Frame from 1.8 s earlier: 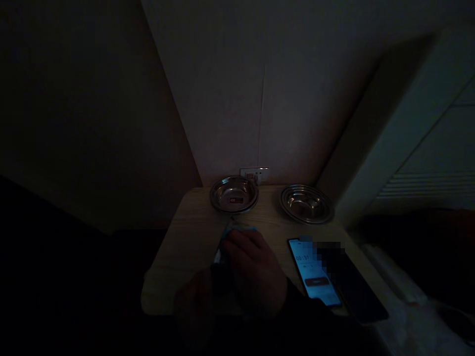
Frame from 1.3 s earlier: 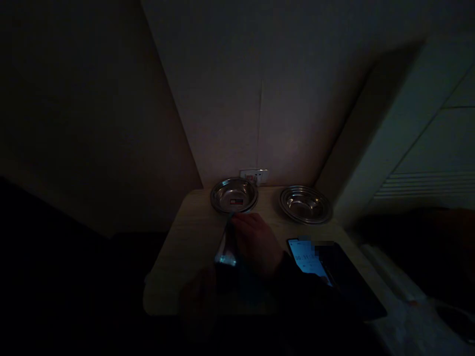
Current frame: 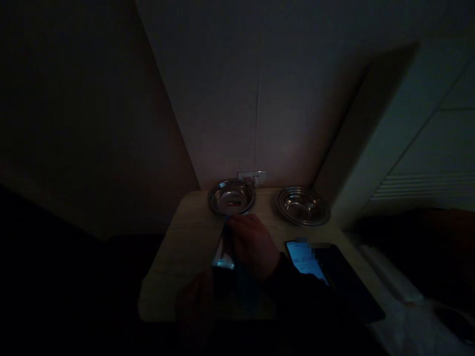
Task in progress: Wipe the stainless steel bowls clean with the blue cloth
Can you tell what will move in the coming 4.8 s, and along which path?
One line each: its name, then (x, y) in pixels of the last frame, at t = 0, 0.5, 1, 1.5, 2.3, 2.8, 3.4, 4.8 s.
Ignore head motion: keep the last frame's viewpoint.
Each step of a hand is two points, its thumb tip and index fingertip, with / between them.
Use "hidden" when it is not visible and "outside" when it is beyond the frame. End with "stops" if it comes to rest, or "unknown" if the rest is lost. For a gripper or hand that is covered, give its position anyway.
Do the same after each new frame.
stainless steel bowl: (221, 259) (220, 260) (217, 260) (224, 245) (212, 257) (217, 255) (214, 259) (220, 254)
blue cloth: (246, 287) (246, 293) (242, 287) (236, 246) (252, 297) (250, 301) (238, 302) (236, 298)
right hand: (230, 242)/(218, 239) (229, 241)/(216, 238) (226, 241)/(215, 240) (218, 258)/(207, 250) (258, 253)/(248, 245) (253, 262)/(243, 253) (241, 267)/(230, 259) (242, 266)/(230, 254)

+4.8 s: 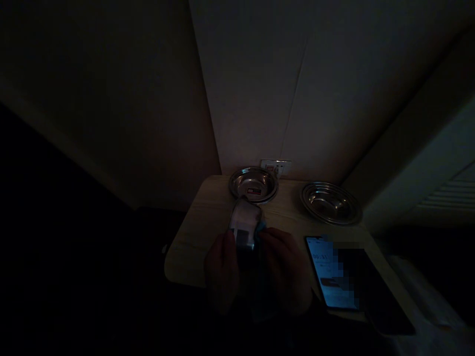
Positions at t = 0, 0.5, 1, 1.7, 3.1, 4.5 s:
stainless steel bowl: (244, 235) (244, 234) (249, 235) (251, 239) (252, 238) (257, 242)
blue cloth: (259, 277) (257, 276) (267, 270) (267, 283) (272, 278) (264, 248)
left hand: (230, 230)/(238, 246) (228, 231)/(237, 247) (233, 232)/(240, 246) (238, 235)/(245, 250) (237, 234)/(244, 249) (246, 248)/(250, 261)
right hand: (266, 250)/(255, 237) (259, 254)/(246, 240) (267, 249)/(256, 236) (271, 252)/(260, 241) stops

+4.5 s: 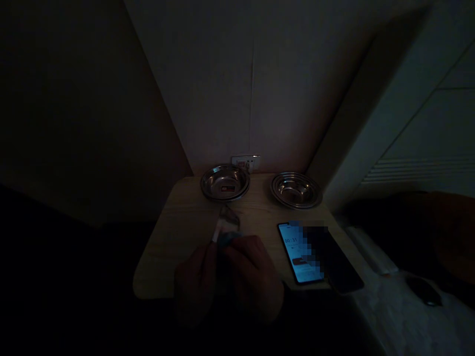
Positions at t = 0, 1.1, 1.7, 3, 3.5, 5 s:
stainless steel bowl: (225, 237) (218, 242) (219, 243) (216, 247) stops
blue cloth: (230, 241) (242, 280) (247, 280) (226, 226) (235, 272) (233, 218)
left hand: (213, 245)/(219, 258) (197, 247)/(201, 241) (204, 254)/(208, 244) (205, 261)/(203, 252) (200, 261)/(202, 255) (202, 253)/(206, 263)
right hand: (234, 245)/(222, 236) (243, 246)/(233, 240) (249, 249)/(239, 242) (220, 249)/(206, 236) (225, 235)/(210, 225) (227, 228)/(216, 222)

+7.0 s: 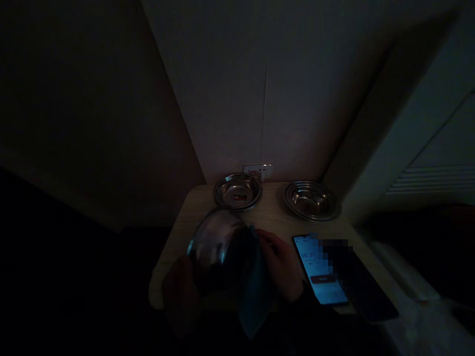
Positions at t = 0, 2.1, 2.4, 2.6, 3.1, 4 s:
stainless steel bowl: (219, 249) (218, 240) (217, 247) (217, 253) (213, 246) (216, 252)
blue cloth: (255, 285) (241, 275) (246, 278) (243, 275) (228, 253) (236, 285)
left hand: (187, 255)/(197, 262) (184, 231)/(202, 238) (184, 235)/(200, 235) (183, 237)/(201, 233) (174, 238)/(201, 243) (197, 246)/(211, 261)
right hand: (261, 238)/(254, 231) (239, 255)/(228, 249) (247, 245)/(238, 237) (247, 245)/(237, 238) (226, 274)/(224, 264) (231, 248)/(219, 242)

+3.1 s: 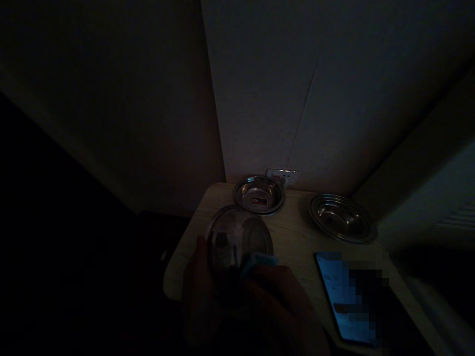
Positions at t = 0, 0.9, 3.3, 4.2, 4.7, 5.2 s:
stainless steel bowl: (237, 250) (241, 258) (250, 263) (240, 253) stops
blue cloth: (257, 263) (266, 301) (285, 299) (293, 283) (296, 276) (311, 304)
left hand: (202, 236)/(225, 245) (223, 248)/(235, 266) (241, 276)/(236, 258) (247, 291)/(247, 285) (268, 297)/(261, 281) (293, 294)/(285, 273)
right hand: (254, 287)/(251, 274) (262, 259)/(249, 249) (269, 235)/(259, 232) (306, 242)/(301, 241) (325, 250)/(320, 246) (340, 276)/(320, 263)

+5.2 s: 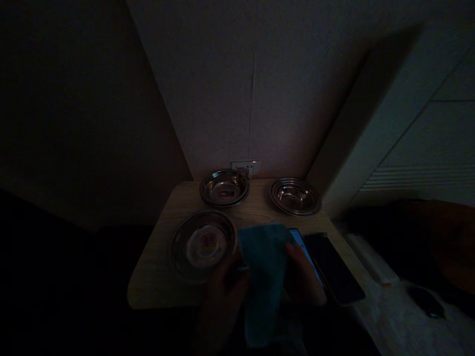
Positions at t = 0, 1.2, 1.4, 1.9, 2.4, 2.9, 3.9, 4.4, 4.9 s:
stainless steel bowl: (204, 246) (218, 247) (211, 250) (215, 258) (212, 259) (208, 261) (210, 266) (210, 258) hidden
blue cloth: (264, 272) (252, 238) (220, 252) (229, 236) (222, 241) (218, 237) (214, 243) (217, 230) (226, 219)
left hand: (251, 268)/(247, 253) (210, 248)/(214, 244) (206, 249)/(214, 256) (195, 257)/(201, 264) (193, 265)/(205, 271) (190, 264)/(200, 270) (194, 265)/(202, 265) (192, 272)/(197, 269) unknown
right hand: (283, 242)/(272, 236) (255, 244)/(249, 227) (224, 278)/(213, 256) (220, 268)/(212, 241) (220, 259)/(210, 239) (217, 255)/(207, 234) (218, 257)/(205, 238) (218, 251)/(205, 238) (229, 227)/(212, 224)

